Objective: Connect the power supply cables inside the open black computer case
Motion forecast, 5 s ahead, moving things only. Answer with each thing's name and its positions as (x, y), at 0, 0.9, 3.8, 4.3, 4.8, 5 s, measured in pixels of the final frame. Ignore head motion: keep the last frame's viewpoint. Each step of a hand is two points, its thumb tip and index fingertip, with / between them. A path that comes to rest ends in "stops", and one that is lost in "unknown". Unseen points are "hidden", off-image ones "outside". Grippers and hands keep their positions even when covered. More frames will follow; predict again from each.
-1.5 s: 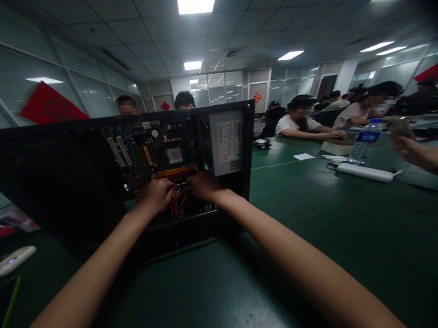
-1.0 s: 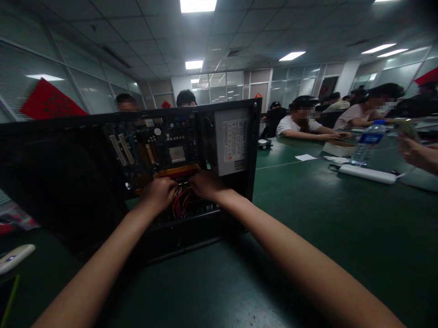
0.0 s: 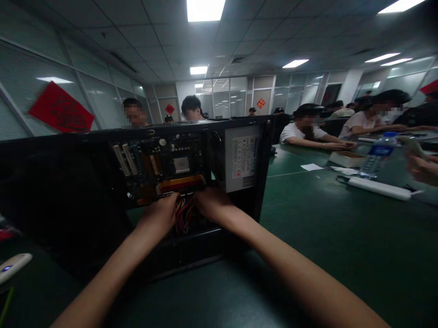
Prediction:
open black computer case: (149, 193) (154, 197) hidden hidden (241, 190) (231, 184)
multicolored power supply cable bundle: (185, 212) (184, 215) hidden hidden hidden (241, 192)
left hand: (177, 207)/(181, 202) (178, 205)/(176, 211) unknown

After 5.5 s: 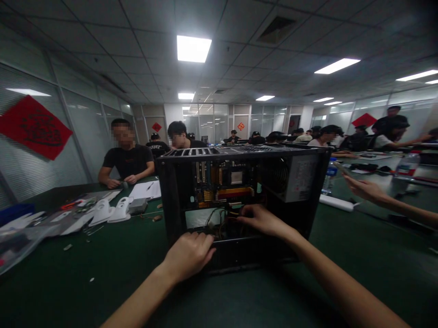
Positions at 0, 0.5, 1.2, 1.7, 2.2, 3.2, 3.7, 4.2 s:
open black computer case: (236, 205) (211, 212) (221, 210) stops
multicolored power supply cable bundle: (234, 220) (219, 227) (236, 228) (229, 222) (224, 224) (234, 227) stops
left hand: (208, 249)/(207, 246) (188, 258)/(187, 260) (225, 212)/(241, 192) (218, 206)/(224, 197) (214, 207)/(218, 203) (222, 211)/(227, 203) (221, 212)/(228, 205) (222, 215)/(225, 209)
right hand: (237, 217)/(241, 221) (221, 232)/(223, 230) (229, 207)/(225, 205) (235, 207)/(223, 201) (230, 212)/(224, 207) (232, 213)/(222, 205) stops

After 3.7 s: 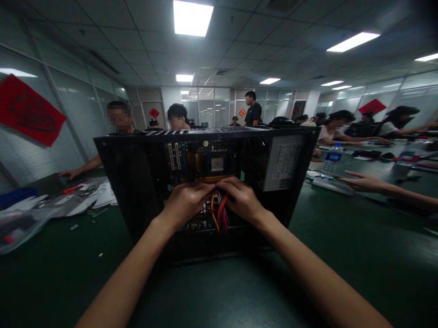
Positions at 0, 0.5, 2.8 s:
multicolored power supply cable bundle: (220, 209) (220, 209) (210, 212)
left hand: (210, 194)/(216, 188) (211, 198)/(214, 192) (203, 216)/(207, 216)
right hand: (223, 193)/(213, 188) (223, 195)/(212, 190) (212, 209)/(212, 209)

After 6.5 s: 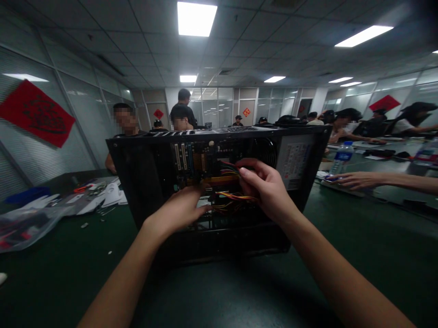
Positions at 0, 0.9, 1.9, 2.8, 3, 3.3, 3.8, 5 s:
multicolored power supply cable bundle: (236, 190) (237, 202) (232, 201) (228, 208) (224, 209) (223, 210) (222, 210) (219, 209)
left hand: (209, 208)/(213, 188) (219, 194)/(223, 180) (220, 192)/(219, 185) (221, 197)/(223, 195) (218, 195)/(219, 196) (217, 196)/(216, 198) stops
right hand: (239, 170)/(235, 168) (229, 181)/(222, 173) (236, 179)/(222, 171) (239, 200)/(235, 199) (233, 201)/(231, 199) (234, 203)/(229, 201) (233, 203)/(228, 201) (225, 197)/(224, 197)

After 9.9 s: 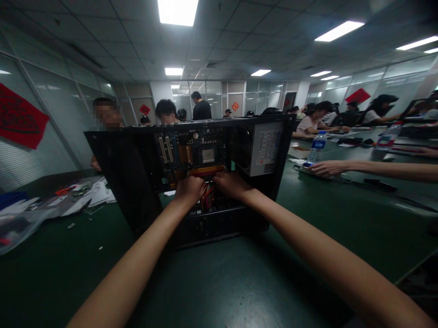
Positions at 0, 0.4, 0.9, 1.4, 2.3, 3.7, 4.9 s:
left hand: (205, 184)/(203, 188) (205, 185)/(202, 189) (202, 184)/(203, 185) (204, 189)/(201, 200) (203, 189)/(205, 185) (206, 186)/(209, 186) (206, 187)/(209, 188)

